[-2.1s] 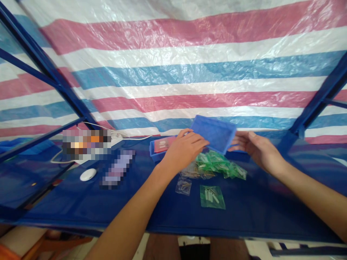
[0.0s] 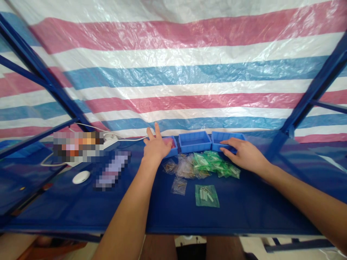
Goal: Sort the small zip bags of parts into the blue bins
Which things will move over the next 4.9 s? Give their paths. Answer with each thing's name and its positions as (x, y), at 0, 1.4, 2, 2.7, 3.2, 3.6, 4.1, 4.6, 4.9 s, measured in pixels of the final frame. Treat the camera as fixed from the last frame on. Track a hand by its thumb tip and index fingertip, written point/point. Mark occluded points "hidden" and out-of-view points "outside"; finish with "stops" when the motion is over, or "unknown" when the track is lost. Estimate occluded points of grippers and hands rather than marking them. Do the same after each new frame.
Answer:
blue plastic bin: (167, 148) (167, 148) (167, 148) (167, 148) (167, 148) (167, 148) (167, 148) (161, 143) (163, 142)
stack of red zip bags: (169, 143) (160, 135) (152, 183) (165, 186) (167, 182) (170, 181) stops
left hand: (171, 141)/(157, 125) (161, 135)/(150, 113) (154, 178)/(150, 156) (164, 189)/(180, 156) (167, 187)/(172, 166) (175, 169)/(177, 150) (178, 149)/(182, 141) (183, 148)/(186, 146) (182, 149)/(186, 147)
right hand: (224, 148)/(220, 144) (224, 149)/(220, 145) (224, 149)/(220, 144) (224, 149)/(221, 145) (224, 149)/(221, 145) (224, 149)/(220, 144) (226, 147)/(217, 138) (221, 148)/(210, 139) (224, 150)/(211, 144)

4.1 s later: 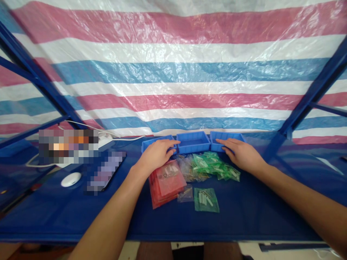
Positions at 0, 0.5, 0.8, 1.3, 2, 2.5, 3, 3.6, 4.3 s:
left hand: (176, 150)/(180, 142) (182, 149)/(184, 148) (181, 150)/(184, 149) (179, 152)/(185, 147) (178, 148)/(183, 144) (177, 149)/(182, 145) (179, 147)/(183, 147) (179, 147)/(183, 148) (180, 151)/(185, 152)
right hand: (226, 149)/(216, 139) (221, 149)/(209, 141) (224, 152)/(210, 145) (222, 153)/(211, 146) (221, 151)/(207, 142) (221, 151)/(208, 142) (217, 150)/(207, 142) (216, 148)/(207, 144) (219, 153)/(210, 146)

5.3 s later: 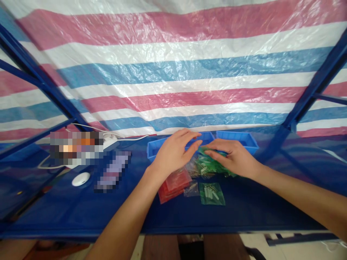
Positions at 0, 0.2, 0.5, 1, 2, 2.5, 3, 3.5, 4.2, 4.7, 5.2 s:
small green zip bag: (205, 152) (207, 135) (205, 136) (196, 142) (204, 147) (203, 145) (208, 144) (206, 146) (206, 143) (204, 143) (206, 142)
left hand: (201, 143)/(203, 137) (204, 131)/(206, 126) (198, 141)/(201, 134) (201, 147)/(206, 138) (207, 158)/(208, 146) (201, 150)/(205, 140) (204, 153)/(208, 147) (201, 152)/(210, 143) (203, 150)/(205, 139) (199, 148)/(205, 142) (196, 144)/(197, 132)
right hand: (209, 153)/(201, 151) (207, 136)/(203, 134) (207, 141)/(210, 135) (201, 158)/(198, 147) (206, 151)/(209, 145) (206, 151)/(206, 137) (207, 147)/(213, 142) (211, 144)/(208, 138) (210, 146)/(217, 151) (216, 139)/(218, 150) (209, 146)/(212, 135)

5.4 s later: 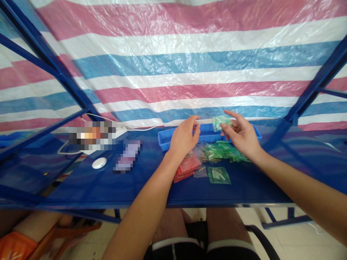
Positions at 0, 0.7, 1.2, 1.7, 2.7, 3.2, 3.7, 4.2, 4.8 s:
small green zip bag: (221, 123) (215, 123) (207, 135) stops
small green zip bag: hidden hidden hidden (216, 149) (215, 135) (217, 129) (217, 128) (213, 129) (214, 127)
left hand: (199, 127)/(201, 119) (198, 131)/(200, 125) (200, 133)/(201, 129) (201, 134)/(201, 130) (209, 141)/(216, 130) (209, 134)/(213, 125) (216, 140)/(217, 132) (211, 133)/(212, 126) (214, 134)/(213, 120)
right hand: (223, 126)/(223, 115) (215, 137)/(214, 120) (213, 144)/(210, 138) (212, 151)/(206, 149) (215, 139)/(214, 140) (218, 133)/(219, 130) (219, 135)/(221, 131) (221, 129)/(220, 128) (219, 134)/(219, 130)

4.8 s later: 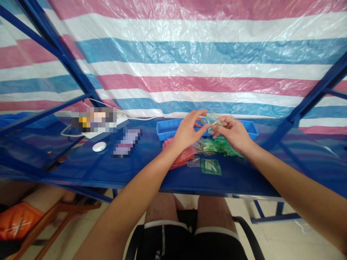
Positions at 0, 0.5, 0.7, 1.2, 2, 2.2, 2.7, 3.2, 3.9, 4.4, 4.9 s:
small green zip bag: (210, 120) (209, 123) (210, 121) (201, 112) hidden hidden hidden hidden hidden hidden hidden
single red zip bag: hidden hidden hidden hidden (185, 150) (186, 150) (202, 143) (214, 130) (206, 130) (206, 128) (208, 125)
left hand: (208, 127)/(209, 113) (207, 125)/(209, 120) (207, 124)/(208, 117) (200, 120)/(202, 115) (195, 122)/(193, 124) (196, 123)/(194, 123) (192, 111)/(198, 119) (211, 129)/(210, 127) (206, 122)/(205, 120) (209, 126)/(208, 118) (207, 125)/(205, 116)
right hand: (213, 127)/(215, 124) (218, 121)/(214, 122) (214, 125)/(213, 126) (216, 122)/(215, 121) (197, 159)/(189, 155) (198, 155)/(190, 154) (210, 129)/(208, 128) (214, 125)/(215, 123) (214, 124)/(214, 123) (212, 126)/(212, 125) (212, 127)/(214, 127)

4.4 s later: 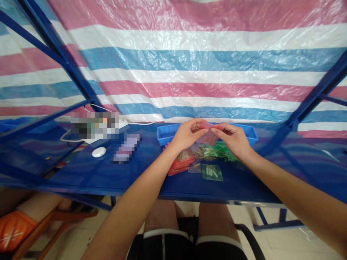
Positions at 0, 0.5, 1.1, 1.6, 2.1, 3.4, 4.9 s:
single red zip bag: (207, 134) (209, 130) (209, 130) (208, 134) (211, 130) (174, 129) (169, 132)
left hand: (210, 132)/(208, 124) (208, 130)/(206, 121) (209, 130)/(206, 124) (205, 127)/(202, 116) (207, 130)/(203, 118) (169, 124)/(169, 121) (197, 137)/(206, 125)
right hand: (213, 131)/(212, 130) (213, 132)/(214, 132) (212, 132)/(214, 120) (213, 132)/(215, 121) (216, 129)/(217, 125) (214, 129)/(213, 127) (207, 143)/(200, 135)

